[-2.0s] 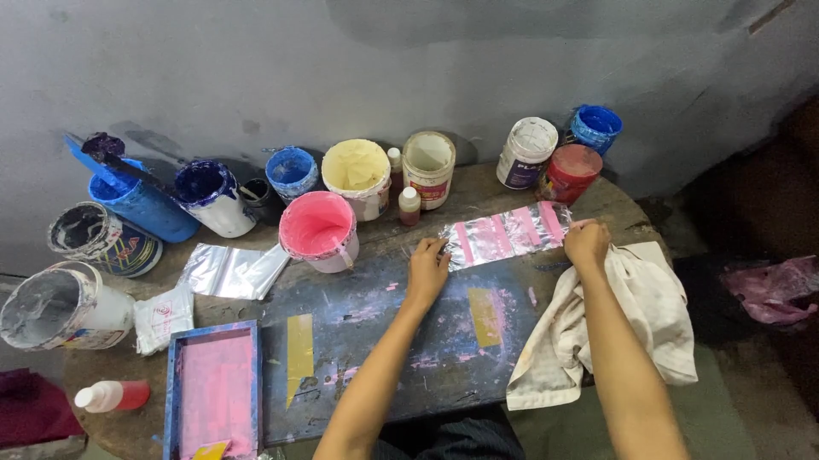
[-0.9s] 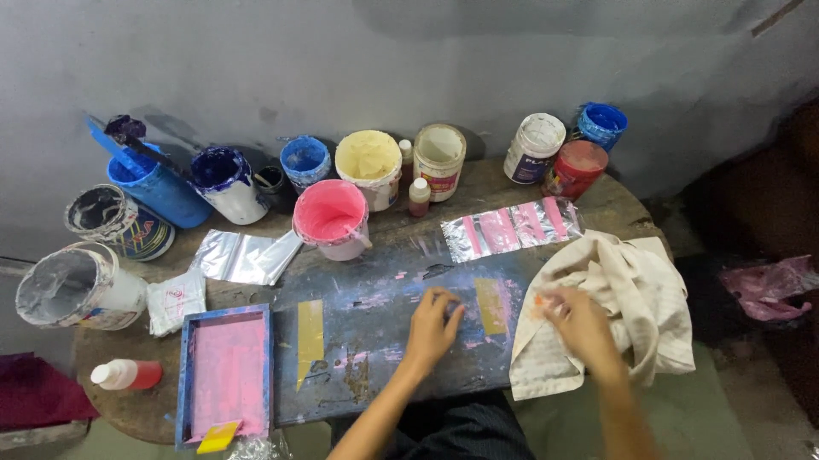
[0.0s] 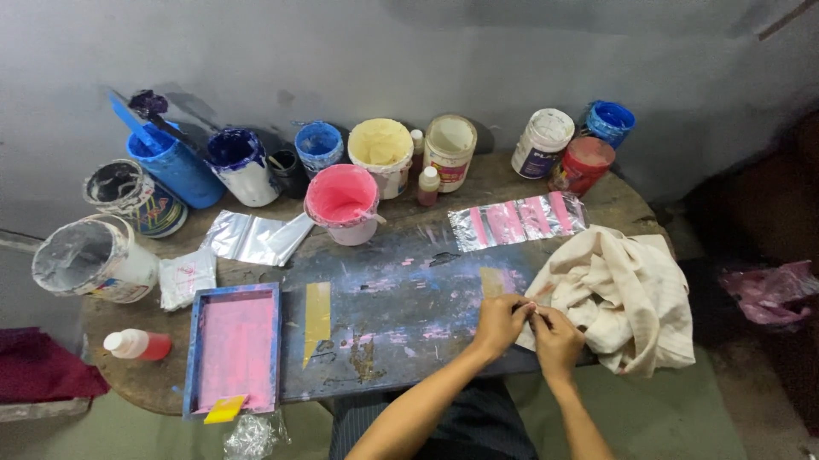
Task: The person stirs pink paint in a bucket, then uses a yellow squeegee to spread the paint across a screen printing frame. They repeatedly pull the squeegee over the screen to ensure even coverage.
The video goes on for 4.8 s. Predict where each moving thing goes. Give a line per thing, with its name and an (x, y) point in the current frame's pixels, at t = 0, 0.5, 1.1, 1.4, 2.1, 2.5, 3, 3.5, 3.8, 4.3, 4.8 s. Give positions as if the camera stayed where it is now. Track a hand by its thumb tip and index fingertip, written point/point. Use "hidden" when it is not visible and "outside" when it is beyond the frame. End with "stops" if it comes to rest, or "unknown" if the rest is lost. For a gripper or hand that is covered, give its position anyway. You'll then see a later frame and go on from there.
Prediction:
bucket of pink paint: (343, 203) (343, 203) (343, 203) (343, 203) (344, 215) (358, 246) (361, 257) stops
paint stirring stick: (367, 215) (367, 215) (367, 215) (367, 215) (372, 242) (386, 289) (389, 294) (390, 297) (408, 284) (404, 284) (380, 298)
cream stained cloth: (614, 300) (612, 298) (590, 303) stops
left hand: (531, 305)/(534, 304) (529, 297)/(532, 301) (418, 275)/(398, 267) (388, 246)/(320, 233) (384, 240)/(325, 224) (377, 264)/(336, 231) (372, 266)/(343, 234) stops
right hand: (534, 311)/(534, 309) (541, 311)/(537, 305) (530, 285)/(535, 286) (399, 245)/(412, 219) (399, 241)/(394, 248) (408, 297)/(405, 291) (409, 303)/(403, 294) (411, 305)/(406, 299) (429, 289)/(421, 285) (421, 289)/(416, 277) (400, 305)/(392, 297)

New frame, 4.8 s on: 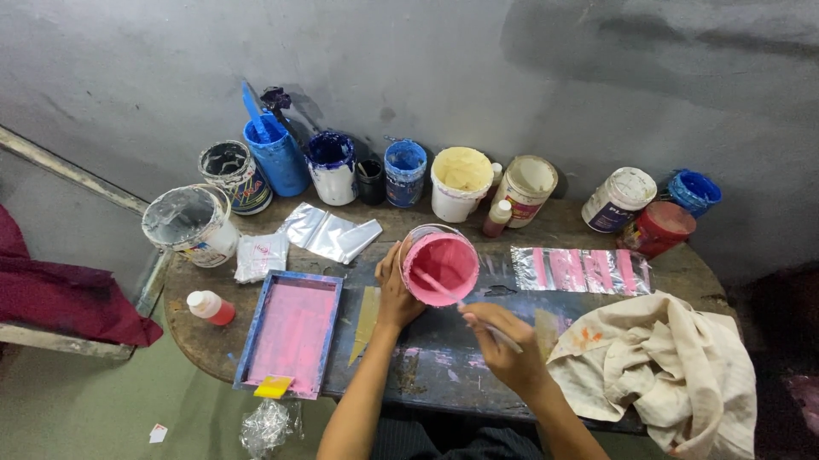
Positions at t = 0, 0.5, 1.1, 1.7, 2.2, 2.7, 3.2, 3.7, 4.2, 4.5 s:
paint stirring stick: (463, 307) (486, 289) (491, 301) (492, 319) (477, 306) (466, 316) (472, 316) (465, 318) (475, 318) (477, 316)
left hand: (434, 282)/(411, 246) (435, 284)/(423, 240) (440, 280)/(426, 238) (437, 279)/(417, 243) (438, 281)/(418, 241) (441, 286)/(412, 240) (437, 283)/(416, 240) (437, 284)/(418, 243) (446, 287)/(428, 233) (439, 287)/(427, 239)
right hand: (468, 321)/(460, 311) (480, 296)/(472, 296) (492, 316)/(488, 309) (503, 333)/(498, 324) (485, 319)/(476, 309) (472, 330)/(465, 323) (479, 331)/(470, 325) (469, 333)/(463, 322) (482, 332)/(474, 323) (481, 332)/(475, 323)

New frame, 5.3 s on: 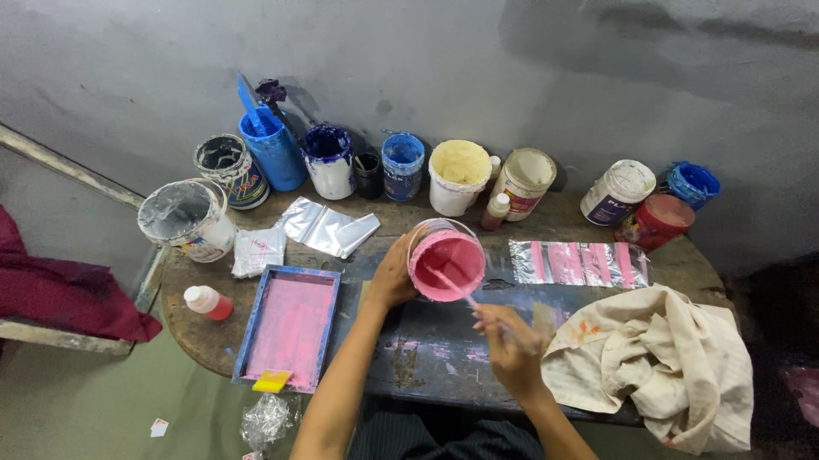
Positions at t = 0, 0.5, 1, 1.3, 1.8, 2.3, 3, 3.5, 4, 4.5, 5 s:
paint stirring stick: (473, 304) (479, 322) (463, 321) (483, 306) (473, 311) (478, 302) (480, 287) (472, 283) (476, 284) (485, 291) (473, 301)
right hand: (487, 317)/(478, 309) (487, 338)/(482, 332) (470, 340)/(464, 328) (486, 322)/(482, 312) (482, 327)/(474, 317) (482, 318)/(475, 310) (479, 303)/(474, 290) (473, 302)/(464, 293) (476, 302)/(470, 292) (488, 307)/(484, 301) (484, 311)/(476, 305)

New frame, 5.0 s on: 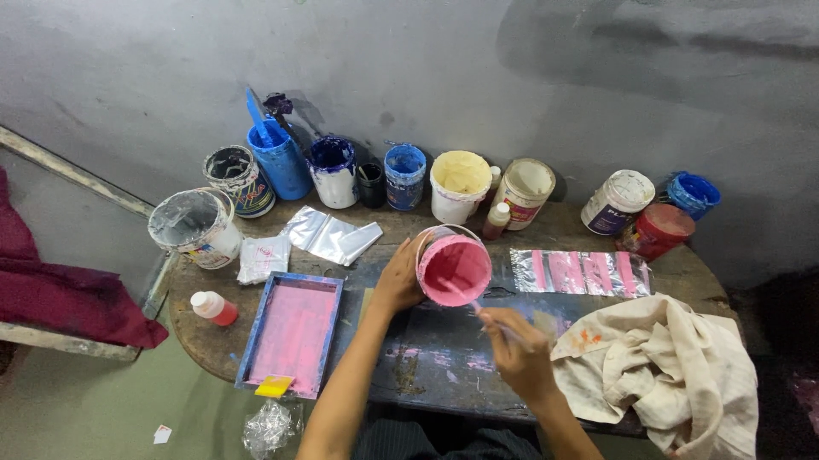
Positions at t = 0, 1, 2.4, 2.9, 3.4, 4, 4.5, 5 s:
bucket of pink paint: (453, 267) (437, 244) (438, 225) stops
paint stirring stick: (479, 309) (470, 268) (472, 240) stops
left hand: (436, 280)/(430, 237) (440, 277)/(418, 233) (358, 244)/(343, 238) (364, 249)/(356, 250) (367, 242)/(361, 246) (375, 264)/(361, 248) (366, 247)/(367, 234) (340, 237)/(348, 232)
right hand: (490, 318)/(482, 312) (476, 269)/(471, 274) (424, 287)/(426, 293) (390, 269)/(390, 268) (382, 242)/(395, 237) (370, 242)/(378, 245) (372, 240)/(374, 238) (386, 244)/(381, 240)

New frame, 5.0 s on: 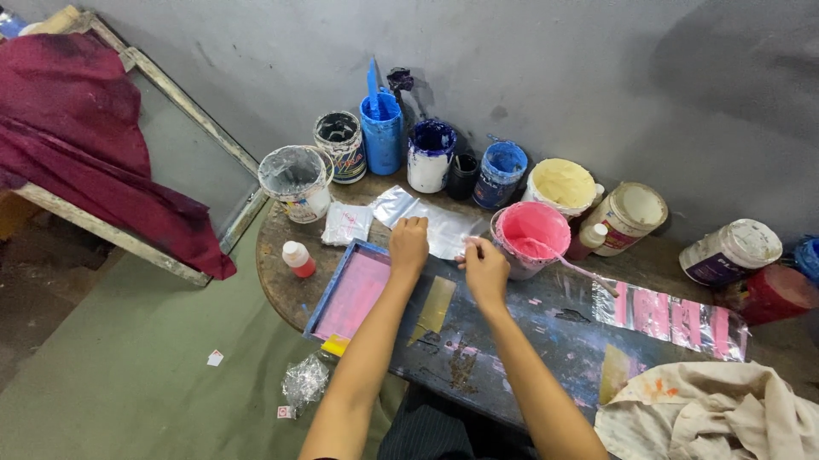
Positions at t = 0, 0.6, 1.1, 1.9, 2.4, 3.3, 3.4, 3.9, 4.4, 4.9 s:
clear plastic sheet: (435, 227) (445, 239) (465, 249) (543, 339) (556, 336) (547, 334) (547, 334) (557, 332) (557, 317) (557, 317)
stack of shiny plastic sheets: (416, 215) (433, 228) (433, 228) (433, 228) (433, 228) (433, 228) (433, 228) (433, 228) (433, 228) (441, 228)
left hand: (418, 227)/(426, 224) (397, 208)/(402, 206) (389, 208)/(399, 199) (421, 327)/(446, 298) (455, 330)/(468, 288) (461, 295)/(454, 274) (462, 293)/(457, 283) (460, 290)/(464, 285) (437, 261)/(445, 260) (404, 219)/(404, 192)
right hand: (469, 246)/(464, 241) (503, 280)/(496, 272) (528, 300)/(522, 291) (584, 362)/(583, 363) (603, 364)/(621, 354) (588, 345)/(603, 339) (587, 346)/(597, 344) (597, 346)/(604, 350) (562, 332)/(548, 320) (469, 270)/(473, 251)

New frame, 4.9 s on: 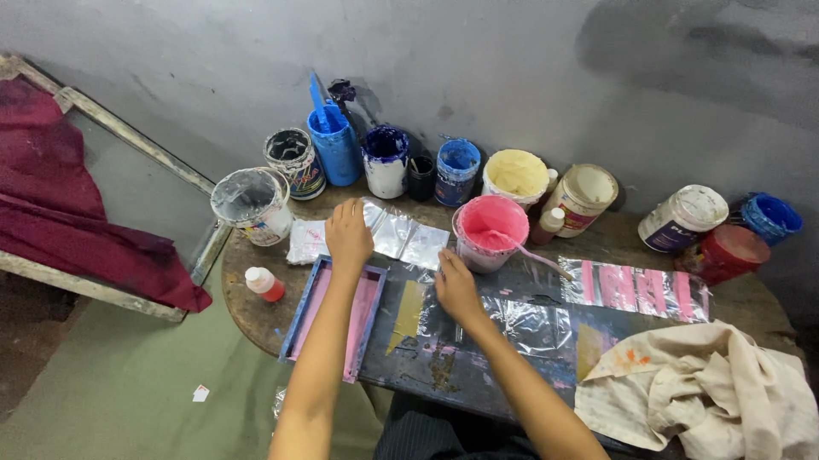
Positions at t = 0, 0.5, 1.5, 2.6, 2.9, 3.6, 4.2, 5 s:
left hand: (365, 231)/(361, 204) (398, 238)/(380, 226) (470, 326)/(468, 297) (451, 312)/(443, 284) (450, 307)/(438, 279) (446, 306)/(435, 280) (445, 306)/(429, 277) (445, 308)/(439, 282)
right hand: (437, 273)/(438, 253) (411, 273)/(421, 258) (510, 337)/(525, 310) (541, 331)/(553, 311) (547, 330)/(557, 308) (555, 328)/(560, 308) (559, 331)/(570, 310) (557, 332)/(574, 313)

